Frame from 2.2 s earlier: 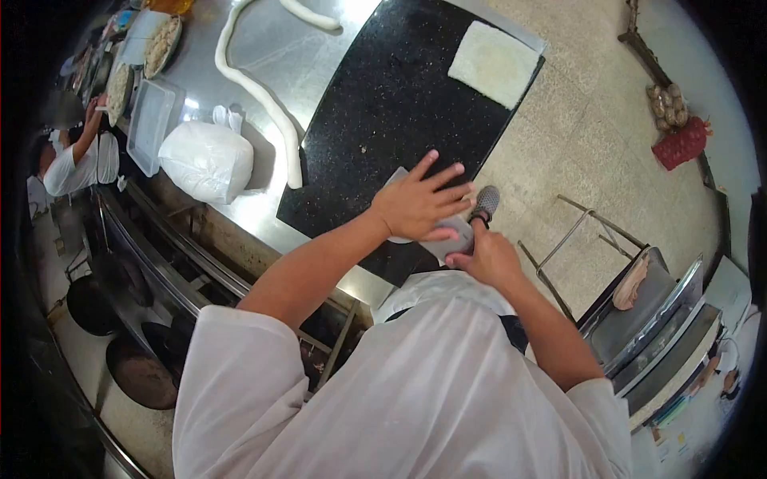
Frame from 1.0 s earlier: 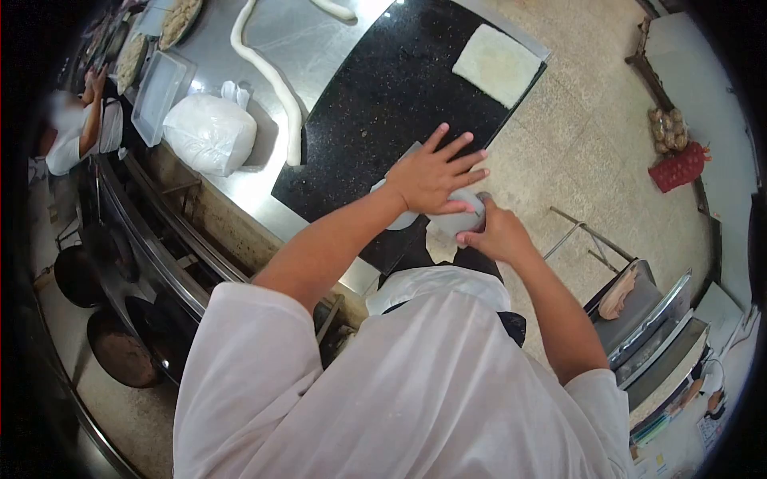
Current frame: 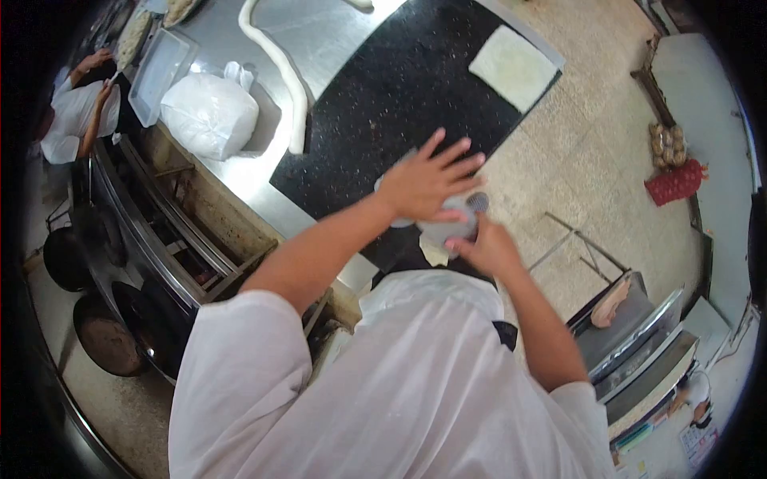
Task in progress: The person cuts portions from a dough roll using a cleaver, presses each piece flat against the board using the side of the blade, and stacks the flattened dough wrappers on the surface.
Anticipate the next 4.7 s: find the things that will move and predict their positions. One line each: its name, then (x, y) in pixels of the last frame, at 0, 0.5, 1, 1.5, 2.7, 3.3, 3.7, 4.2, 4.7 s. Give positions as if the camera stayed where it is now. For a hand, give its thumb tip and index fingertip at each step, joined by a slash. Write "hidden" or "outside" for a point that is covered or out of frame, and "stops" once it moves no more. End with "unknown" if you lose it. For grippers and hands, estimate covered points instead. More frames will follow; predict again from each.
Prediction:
steel cleaver with black handle: (446, 220) (455, 178) (469, 204) (469, 197) (465, 200) (440, 180) (406, 234) (467, 208) (534, 107)
round white dough wrapper: (397, 208) (397, 208) (389, 212) (397, 221) (398, 213) (396, 210) (386, 211) (382, 158) (382, 157)
left hand: (460, 216)/(480, 176) (441, 130)/(416, 97) (392, 190)/(383, 176) (410, 206)/(415, 194) (405, 190)/(405, 185) (404, 191)/(409, 189) (399, 201)/(400, 196) (363, 133)/(363, 125) (365, 148)/(355, 146)
right hand: (447, 241)/(468, 219) (466, 222)/(487, 207) (484, 249)/(503, 242) (478, 239)/(497, 232) (472, 242)/(491, 225) (448, 217)/(470, 207) (432, 265)/(450, 251) (483, 252)/(500, 242) (550, 148)/(554, 152)

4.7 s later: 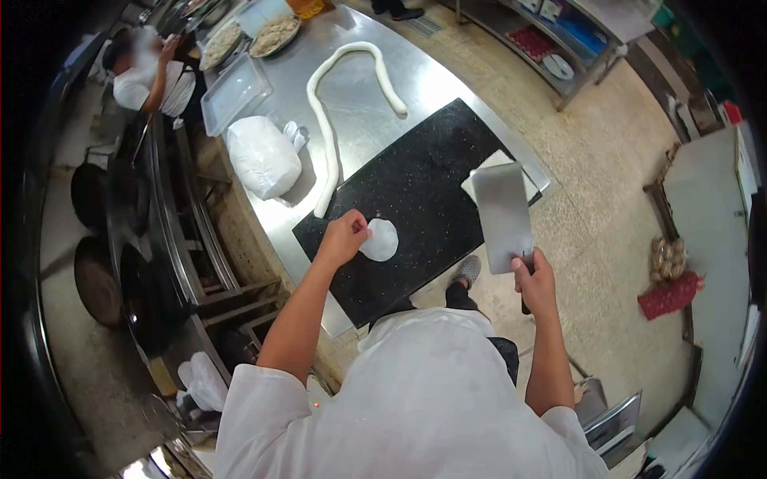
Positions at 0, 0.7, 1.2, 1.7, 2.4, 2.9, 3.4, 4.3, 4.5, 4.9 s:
steel cleaver with black handle: (505, 223) (533, 221) (499, 209) (352, 229) (426, 286) (495, 211) (416, 294) (400, 320) (421, 287) (415, 301)
round white dough wrapper: (379, 239) (459, 119) (444, 123) stops
left hand: (369, 229)/(362, 225) (442, 106)/(435, 100) (347, 211)/(330, 201) (323, 211)/(315, 205) (372, 290)/(370, 274) (422, 287)/(435, 253) (417, 295)/(436, 262) (403, 325)/(431, 309) (430, 284)/(458, 265) (423, 303)/(448, 284)
right hand: (509, 258)/(514, 261) (534, 253)/(537, 255) (503, 240)/(503, 243) (376, 259)/(382, 252) (447, 320)/(457, 322) (496, 237)/(494, 245) (420, 303)/(432, 307) (400, 329)/(421, 312) (420, 296)/(443, 291) (407, 319)/(434, 312)

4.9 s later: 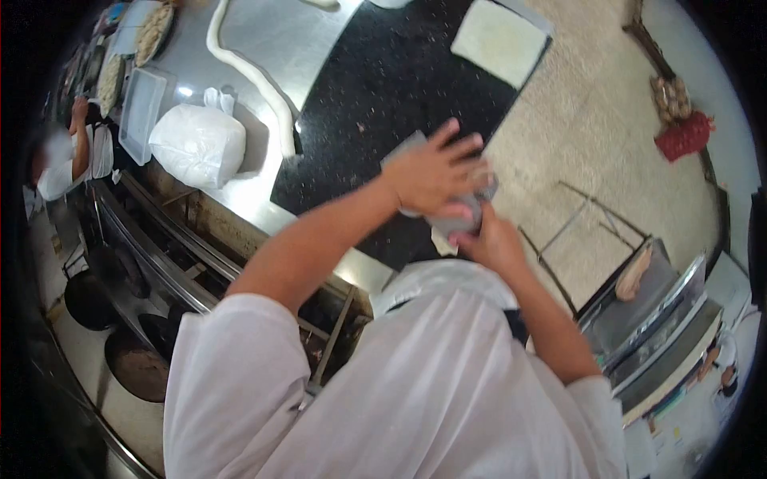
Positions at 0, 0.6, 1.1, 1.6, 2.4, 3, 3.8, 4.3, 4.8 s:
steel cleaver with black handle: (451, 213) (458, 195) (464, 198) (464, 208) (471, 162) (487, 225) (469, 185) (534, 85) (380, 127)
round white dough wrapper: (410, 212) (410, 212) (410, 212) (410, 212) (410, 212) (400, 209) (421, 113) outside outside
left hand: (463, 214)/(484, 179) (471, 191)/(488, 153) (475, 191)/(491, 153) (478, 206)/(494, 165) (486, 151)/(503, 104) (418, 169)/(406, 158) (408, 87)/(393, 71) (344, 72)/(308, 59) (289, 154)/(278, 155)
right hand: (451, 239)/(477, 217) (467, 215)/(489, 186) (471, 218)/(493, 192) (471, 226)/(491, 203) (479, 183)/(504, 161) (496, 271)/(514, 259) (515, 208)/(520, 191) (555, 124)/(550, 127) (425, 157)/(428, 149)

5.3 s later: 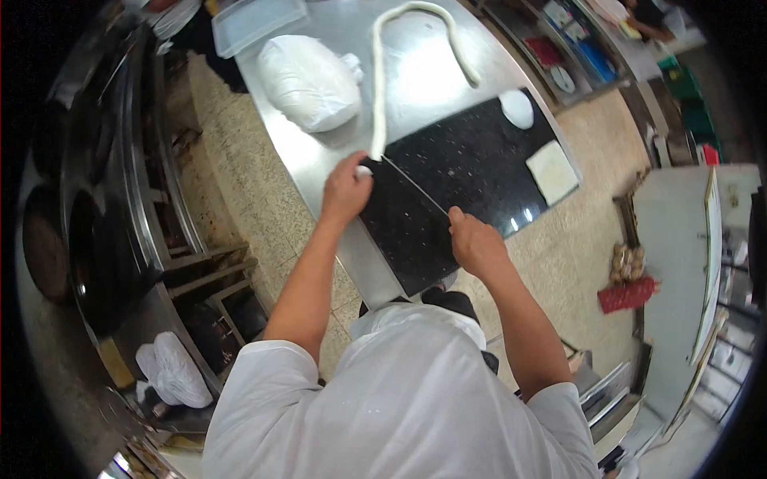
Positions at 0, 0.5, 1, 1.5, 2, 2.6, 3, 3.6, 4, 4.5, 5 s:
steel cleaver with black handle: (419, 192) (566, 239) (474, 268) (469, 266) (461, 264) (459, 279) (479, 244) (463, 267) (500, 229) (490, 279) (458, 251)
round white dough wrapper: (363, 172) hidden hidden hidden (490, 235) (490, 235) (490, 235) (490, 235) (490, 235) (464, 235) (463, 231)
left hand: (368, 169)/(364, 160) (478, 253)/(487, 222) (495, 255)/(511, 222) (491, 254)/(513, 229) (484, 257)/(505, 236) (480, 279)/(499, 257) (502, 244)/(518, 221) (491, 256)/(512, 227) (519, 226)/(539, 200) (473, 229)/(466, 217) (460, 228)/(457, 213)
right hand: (455, 225)/(457, 222) (564, 272)/(555, 274) (487, 277)/(488, 276) (479, 276)/(486, 266) (467, 281)/(483, 268) (463, 295)/(480, 281) (485, 267)/(501, 255) (472, 281)/(481, 270) (501, 250)/(518, 242) (488, 316)/(502, 313) (475, 276)/(483, 263)

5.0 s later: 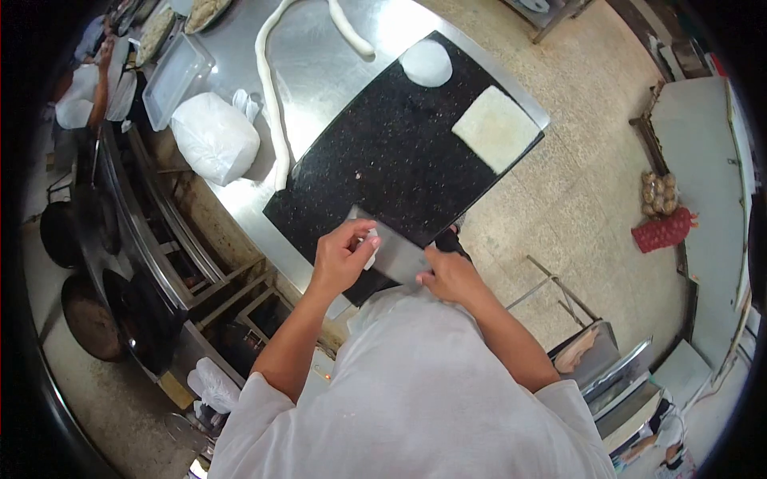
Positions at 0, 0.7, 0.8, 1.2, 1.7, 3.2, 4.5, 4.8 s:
steel cleaver with black handle: (397, 253) (513, 166) (506, 147) (371, 184) (315, 199) (419, 254) (423, 264) (410, 278)
round white dough wrapper: (370, 245) (423, 67) stops
round white dough wrapper: hidden hidden hidden hidden (265, 187) (373, 265) stops
left hand: (375, 238)/(371, 220) (382, 113)/(366, 89) (346, 155)/(328, 136) (282, 180)/(273, 179) (273, 182)/(270, 174) (396, 234)/(397, 188) (429, 271)/(454, 242) (415, 278)/(436, 248)
right hand: (420, 276)/(431, 258) (518, 204)/(517, 205) (504, 185)/(501, 191) (400, 221)/(406, 213) (356, 222)/(360, 215) (441, 278)/(452, 283) (424, 282)/(451, 262) (412, 298)/(435, 278)

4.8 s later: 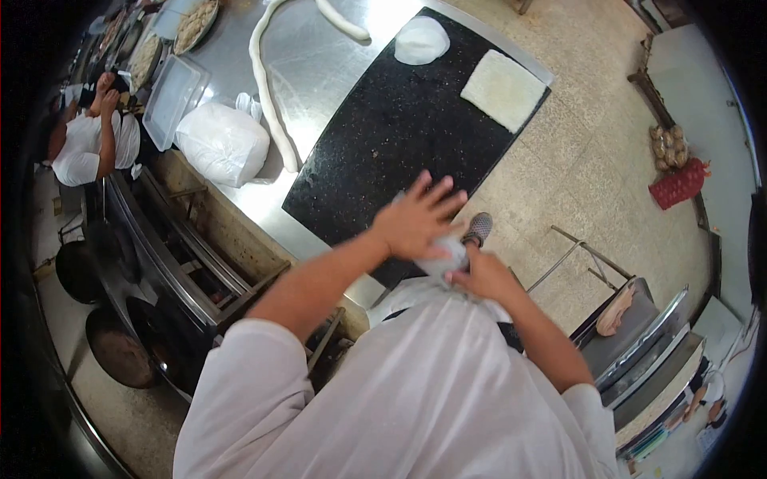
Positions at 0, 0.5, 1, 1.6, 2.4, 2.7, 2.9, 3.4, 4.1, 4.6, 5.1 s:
steel cleaver with black handle: (441, 254) (442, 242) (434, 246) (431, 255) (469, 256) (427, 169) (453, 217) (403, 215) (506, 178) (532, 135) (536, 125)
long white dough roll: (254, 47) (254, 47) (254, 47) (254, 47) (254, 47) (254, 47) (254, 47) (254, 47) (254, 47) (251, 43) (233, 43)
round white dough wrapper: (402, 242) (402, 242) (402, 242) (403, 238) (404, 234) (408, 228) (408, 228) (402, 234) (417, 46) stops
left hand: (447, 251)/(464, 217) (451, 229)/(468, 192) (447, 234)/(466, 196) (439, 254)/(460, 214) (419, 212)/(412, 198) (411, 208)/(406, 189) (406, 194)/(398, 187) (396, 229)/(385, 217) (398, 51)/(385, 41) (297, 130)/(268, 126) (169, 109)/(183, 105)
right hand: (446, 273)/(467, 251) (444, 260)/(463, 237) (442, 260)/(459, 240) (433, 272)/(449, 252) (478, 296)/(496, 289) (450, 208)/(470, 198) (479, 246)/(491, 231) (442, 235)/(451, 220) (532, 214)/(545, 208) (540, 173)/(546, 177) (536, 163)/(539, 166)

